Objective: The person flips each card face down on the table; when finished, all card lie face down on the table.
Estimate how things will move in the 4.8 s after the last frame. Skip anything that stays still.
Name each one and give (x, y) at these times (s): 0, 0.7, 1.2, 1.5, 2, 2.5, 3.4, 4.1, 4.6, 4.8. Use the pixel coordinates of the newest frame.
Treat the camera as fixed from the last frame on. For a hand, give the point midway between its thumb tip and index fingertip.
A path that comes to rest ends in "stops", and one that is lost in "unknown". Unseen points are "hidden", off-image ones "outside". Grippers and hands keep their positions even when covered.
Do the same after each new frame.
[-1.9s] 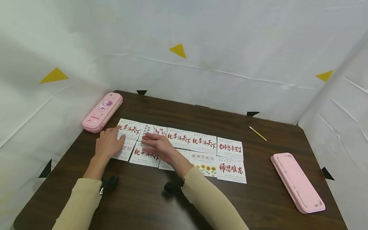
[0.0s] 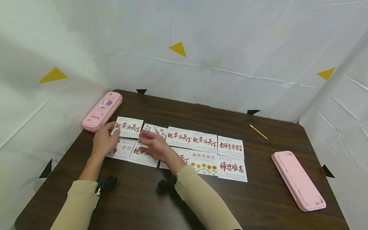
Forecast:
white card with red calligraphy: (128, 128) (130, 127) (131, 124) (129, 122) (129, 120) (128, 125) (129, 127) (129, 127) (125, 126) (125, 126)
left hand: (121, 125) (118, 127) (117, 123) (117, 119) (120, 118) (122, 120) (124, 124) (124, 125) (139, 125) (146, 127)
right hand: (144, 134) (146, 132) (147, 128) (148, 128) (146, 130) (143, 132) (142, 131) (143, 131) (168, 129) (169, 132)

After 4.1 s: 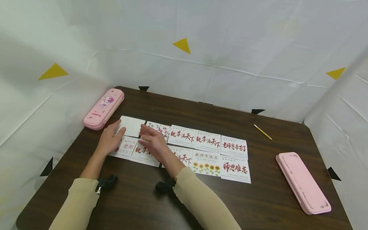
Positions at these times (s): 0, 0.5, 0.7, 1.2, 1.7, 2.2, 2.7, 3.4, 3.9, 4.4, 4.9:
white card with plum blossoms: (159, 131) (159, 131) (159, 131) (159, 131) (156, 133) (156, 133) (156, 132) (157, 132) (158, 126) (161, 122) (155, 123)
left hand: (126, 123) (141, 124) (149, 126) (152, 128) (150, 126) (150, 125) (149, 124) (149, 124) (147, 122) (148, 117) (144, 119)
right hand: (145, 130) (171, 128) (172, 131) (172, 133) (173, 133) (172, 133) (172, 133) (169, 131) (173, 128) (175, 124) (171, 129)

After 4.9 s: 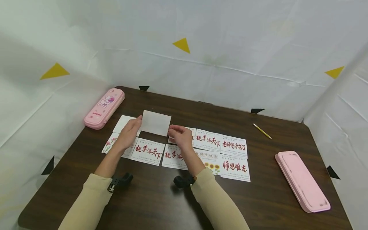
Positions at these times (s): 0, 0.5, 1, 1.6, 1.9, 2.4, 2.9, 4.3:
white card with plum blossoms: (156, 123) (156, 128) (156, 131) (157, 132) (154, 130) stops
left hand: (144, 118) (149, 121) (150, 122) (151, 123) (157, 124) (173, 128) (174, 129) (172, 126)
right hand: (172, 128) (172, 131) (171, 131) (172, 132) (181, 129) (198, 132) stops

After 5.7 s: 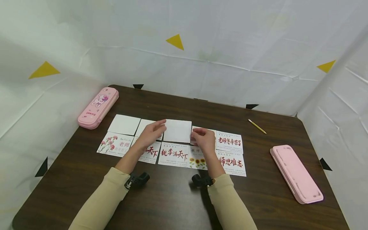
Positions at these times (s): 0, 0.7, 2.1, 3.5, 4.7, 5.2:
white card with red calligraphy: (205, 135) (205, 135) (204, 137) (205, 136) (209, 128) (206, 133)
left hand: (168, 123) (170, 125) (193, 127) (195, 127) stops
right hand: (193, 131) (193, 132) (219, 135) (219, 135) (222, 128) (221, 132)

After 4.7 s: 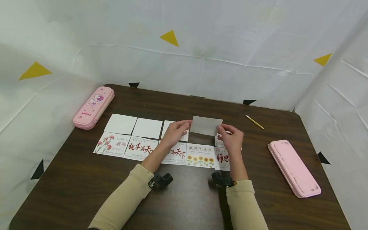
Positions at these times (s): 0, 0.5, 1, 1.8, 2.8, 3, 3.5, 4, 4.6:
white card with red calligraphy: (206, 126) (204, 130) (203, 132) (202, 133) (199, 129) stops
left hand: (192, 122) (193, 125) (193, 126) (193, 127) (217, 128) (217, 128) (218, 128) (219, 128) (218, 125)
right hand: (219, 125) (218, 129) (217, 131) (218, 131) (244, 136) (243, 136) (243, 136) (243, 136) (246, 134)

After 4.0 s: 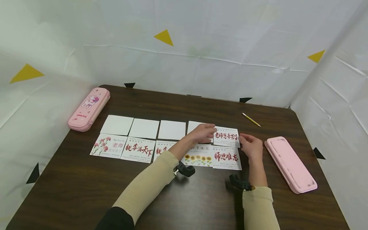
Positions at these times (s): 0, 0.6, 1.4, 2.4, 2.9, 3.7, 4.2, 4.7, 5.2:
right hand: (240, 134) (243, 132) (243, 132) (242, 135) (241, 136) (242, 135) (223, 129) (151, 145) (132, 145)

